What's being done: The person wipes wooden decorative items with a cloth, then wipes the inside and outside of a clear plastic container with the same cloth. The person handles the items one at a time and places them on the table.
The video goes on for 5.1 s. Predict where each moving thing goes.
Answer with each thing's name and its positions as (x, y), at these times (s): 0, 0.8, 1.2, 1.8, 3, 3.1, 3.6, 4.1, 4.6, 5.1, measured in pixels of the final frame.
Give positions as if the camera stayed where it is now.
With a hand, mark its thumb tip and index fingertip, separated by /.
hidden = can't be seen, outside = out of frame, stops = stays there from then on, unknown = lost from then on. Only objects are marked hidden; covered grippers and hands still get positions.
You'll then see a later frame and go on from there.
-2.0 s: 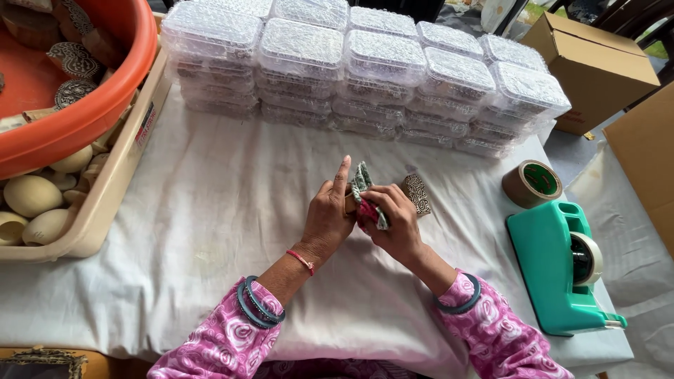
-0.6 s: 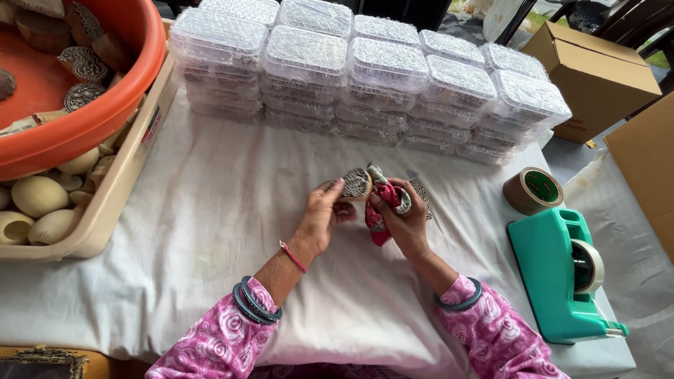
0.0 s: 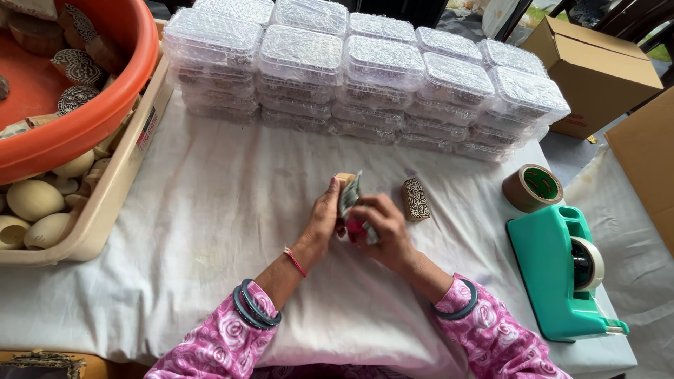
carved wooden printing block: (343, 187) (354, 195) (355, 197) (341, 182) (328, 190) (333, 190) (340, 198) (333, 187) (346, 204) (349, 195)
red and green patterned cloth: (353, 213) (377, 194) (381, 203) (397, 204) (338, 234) (363, 211) (362, 213) (366, 219) (360, 215) (393, 201)
left hand: (332, 178)/(351, 202) (352, 186)/(361, 197) (368, 205)/(353, 182) (347, 189)/(332, 169) (308, 167)/(328, 175) (327, 173)/(336, 176) (331, 180)/(345, 194) (340, 185)/(336, 170) (346, 202)/(344, 159) (352, 193)/(342, 174)
right hand: (362, 231)/(358, 203) (373, 206)/(374, 187) (368, 198)/(372, 178) (392, 189)/(394, 186) (340, 259)/(328, 235) (356, 235)/(357, 204) (351, 215)/(356, 194) (357, 225)/(355, 206) (359, 219)/(359, 199) (390, 188)/(391, 177)

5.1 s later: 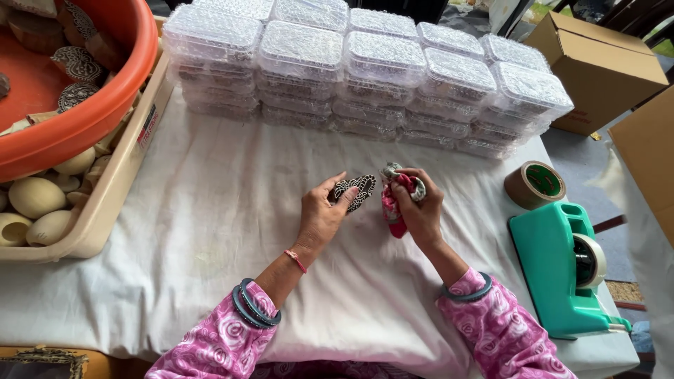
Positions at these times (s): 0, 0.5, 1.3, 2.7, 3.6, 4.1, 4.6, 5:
carved wooden printing block: (353, 192) (347, 182) (361, 177) (387, 196) stops
red and green patterned cloth: (397, 198) (365, 216) (357, 249) (337, 253) (343, 202) (339, 216) (329, 214) (381, 191)
clear plastic hinged container: hidden hidden hidden hidden hidden hidden outside (309, 209)
left hand: (355, 190)/(346, 171) (328, 181)/(341, 180) (356, 194)/(352, 173) (324, 176)/(324, 171) outside outside outside (274, 187)/(307, 198)
right hand: (394, 185)/(395, 174) (360, 215)/(361, 197) (372, 200)/(385, 165) (342, 272)/(327, 243) (344, 220)/(341, 196) (335, 228)/(336, 201) (330, 232)/(330, 205) (376, 188)/(380, 173)

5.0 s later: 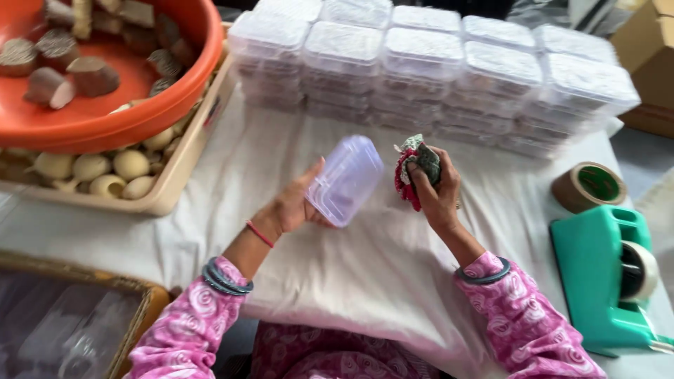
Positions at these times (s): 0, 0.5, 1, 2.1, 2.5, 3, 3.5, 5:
red and green patterned cloth: (415, 169) (410, 160) (380, 154) (431, 165) (398, 153) (381, 193) (376, 205) (333, 189)
clear plastic hinged container: (344, 180) (372, 181) (363, 183) (378, 187) (378, 187) (376, 183) (381, 184) (367, 154)
left hand: (315, 155)/(345, 171) (368, 211)/(337, 146) (368, 215)/(338, 146) (371, 224)/(343, 154) (372, 224)/(348, 157) (370, 224)/(342, 154) (376, 219)/(350, 159) (322, 162)/(358, 175)
right hand: (410, 165)/(416, 152) (399, 164)/(412, 146) (372, 175)/(377, 156) (418, 167)/(421, 162) (390, 159)/(400, 144) (381, 213)/(381, 190) (379, 220)/(380, 198) (353, 211)/(344, 192)

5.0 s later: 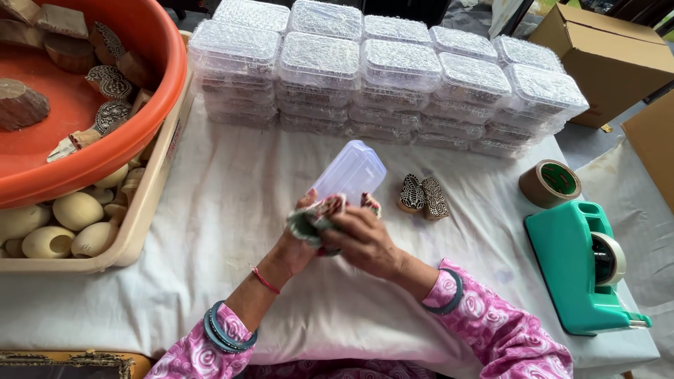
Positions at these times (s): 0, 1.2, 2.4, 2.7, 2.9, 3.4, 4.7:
red and green patterned cloth: (320, 219) (352, 188) (330, 233) (330, 214) (321, 233) (384, 182) (381, 256)
clear plastic hinged container: (349, 177) (343, 199) (318, 179) (319, 172) (322, 175) (343, 198) (347, 195)
left hand: (304, 191)/(340, 198) (331, 205)/(329, 182) (287, 186)/(309, 182) (299, 190)/(319, 185) (301, 191)/(317, 183) (310, 191)/(327, 186) (333, 219)/(301, 156)
right hand: (343, 239)/(334, 222) (362, 215)/(363, 185) (344, 252)/(337, 229) (340, 241)/(330, 223) (332, 256)/(323, 239) (380, 184)/(380, 172) (376, 224)/(359, 177)

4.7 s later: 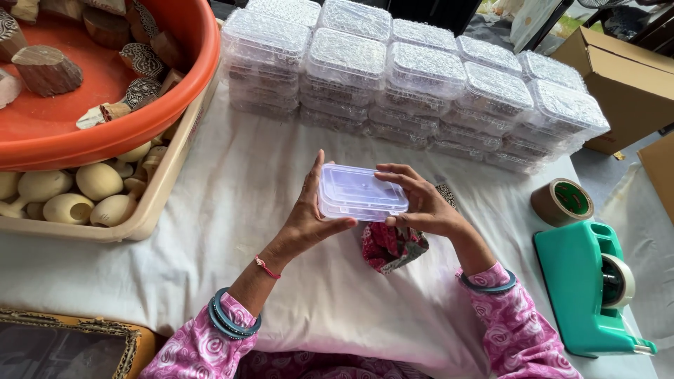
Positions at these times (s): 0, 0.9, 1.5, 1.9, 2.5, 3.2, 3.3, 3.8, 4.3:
red and green patterned cloth: (393, 245) (393, 245) (384, 257) (362, 177) (350, 174) (340, 184) (355, 175) (337, 201) (386, 181)
clear plastic hinged container: (362, 194) (365, 210) (327, 180) (355, 200) (348, 196) (348, 197) (340, 199) (347, 179) (331, 180)
left hand: (347, 215)/(319, 152) (331, 185)/(341, 178) (289, 163)/(299, 176) (325, 183)/(331, 178) (324, 183)/(333, 174) (309, 174)/(333, 172) (309, 175)/(333, 168) (312, 176)/(331, 164) (316, 178)/(317, 154)
right hand: (389, 225)/(375, 178) (397, 183)/(384, 186) (392, 250)/(379, 226) (361, 163)/(372, 147) (340, 179)/(343, 155) (345, 197)/(336, 161) (357, 187)/(351, 151) (321, 224)/(321, 193) (386, 179)/(387, 151)

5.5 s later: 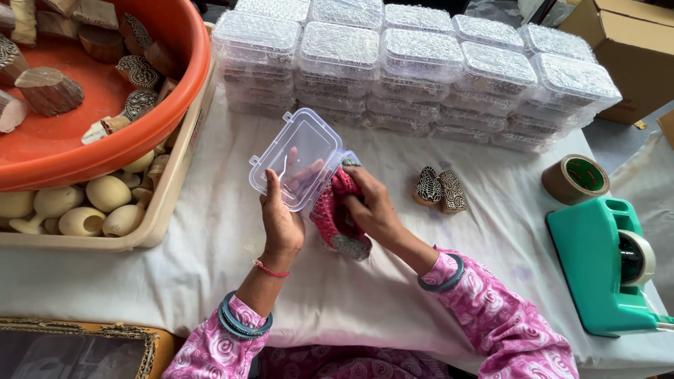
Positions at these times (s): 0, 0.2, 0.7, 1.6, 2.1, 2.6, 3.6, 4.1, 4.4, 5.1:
red and green patterned cloth: (339, 214) (324, 225) (329, 233) (329, 194) (338, 216) (347, 208) (360, 174) (339, 201) (360, 207) (340, 199)
clear plastic hinged container: (306, 171) (308, 166) (310, 174) (301, 167) (344, 163) (340, 160) (356, 203) (367, 187) (360, 192) (358, 182)
left hand: (265, 170)/(293, 148) (265, 169)/(294, 147) (274, 172)/(302, 157) (254, 167)/(282, 148) (316, 134)/(338, 136) (318, 147)/(338, 145) (317, 152)/(349, 159) (315, 154)/(344, 159) (319, 152)/(345, 161) (308, 155)/(333, 158)
right hand: (345, 203)/(335, 179) (335, 230)/(321, 195) (335, 221)/(340, 193) (335, 210)/(334, 179) (343, 228)/(344, 209) (350, 217)/(359, 200) (364, 192)/(361, 158) (348, 212)/(335, 187) (367, 200)/(365, 183) (346, 224)/(346, 198)

